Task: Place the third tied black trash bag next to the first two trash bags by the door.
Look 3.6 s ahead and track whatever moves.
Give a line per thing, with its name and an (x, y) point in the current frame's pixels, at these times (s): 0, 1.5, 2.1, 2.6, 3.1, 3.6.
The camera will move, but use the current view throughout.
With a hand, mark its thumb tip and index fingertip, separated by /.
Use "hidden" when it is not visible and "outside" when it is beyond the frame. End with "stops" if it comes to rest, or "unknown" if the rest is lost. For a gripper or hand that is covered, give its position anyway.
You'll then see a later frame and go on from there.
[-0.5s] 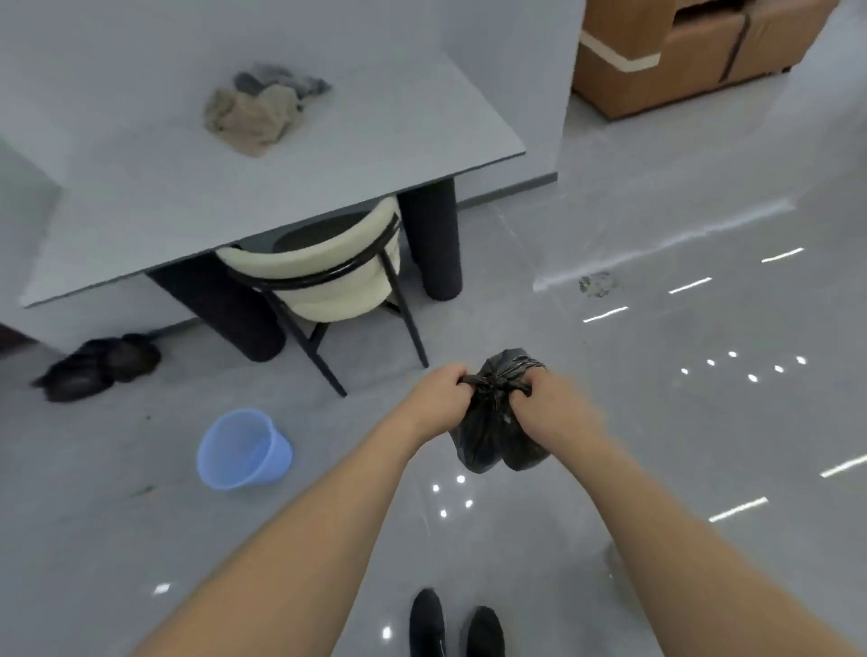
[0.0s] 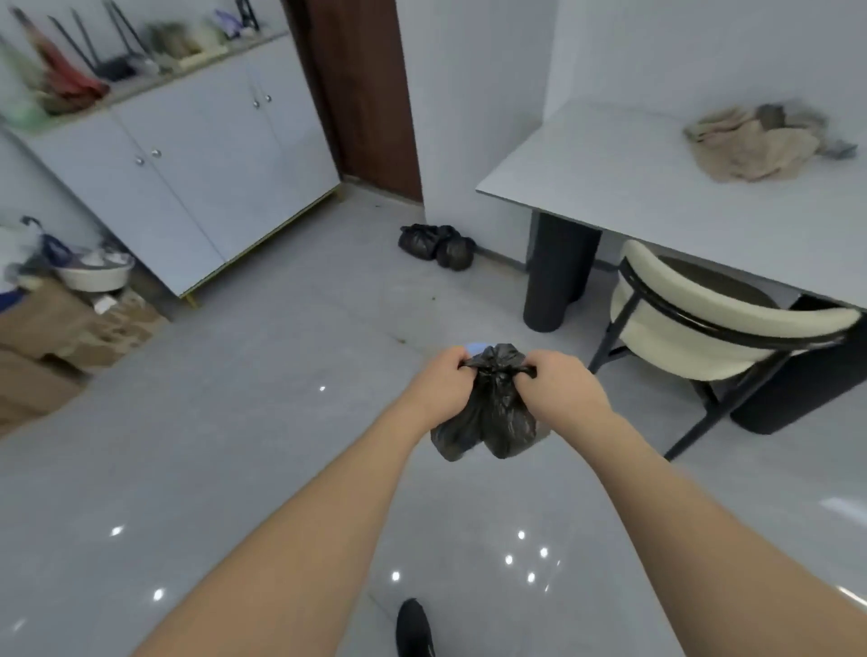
tied black trash bag: (492, 404) (334, 179) (394, 140) (438, 206) (460, 261) (474, 257)
left hand: (468, 367)/(472, 378) (320, 158)/(322, 163) (392, 126)/(393, 129) (439, 196)/(441, 198) (466, 248)/(468, 249) (478, 244)/(479, 245)
right hand: (527, 375)/(528, 388) (349, 152)/(358, 154) (406, 126)/(407, 134) (445, 199)/(445, 204) (468, 257)/(469, 261) (481, 256)/(481, 260)

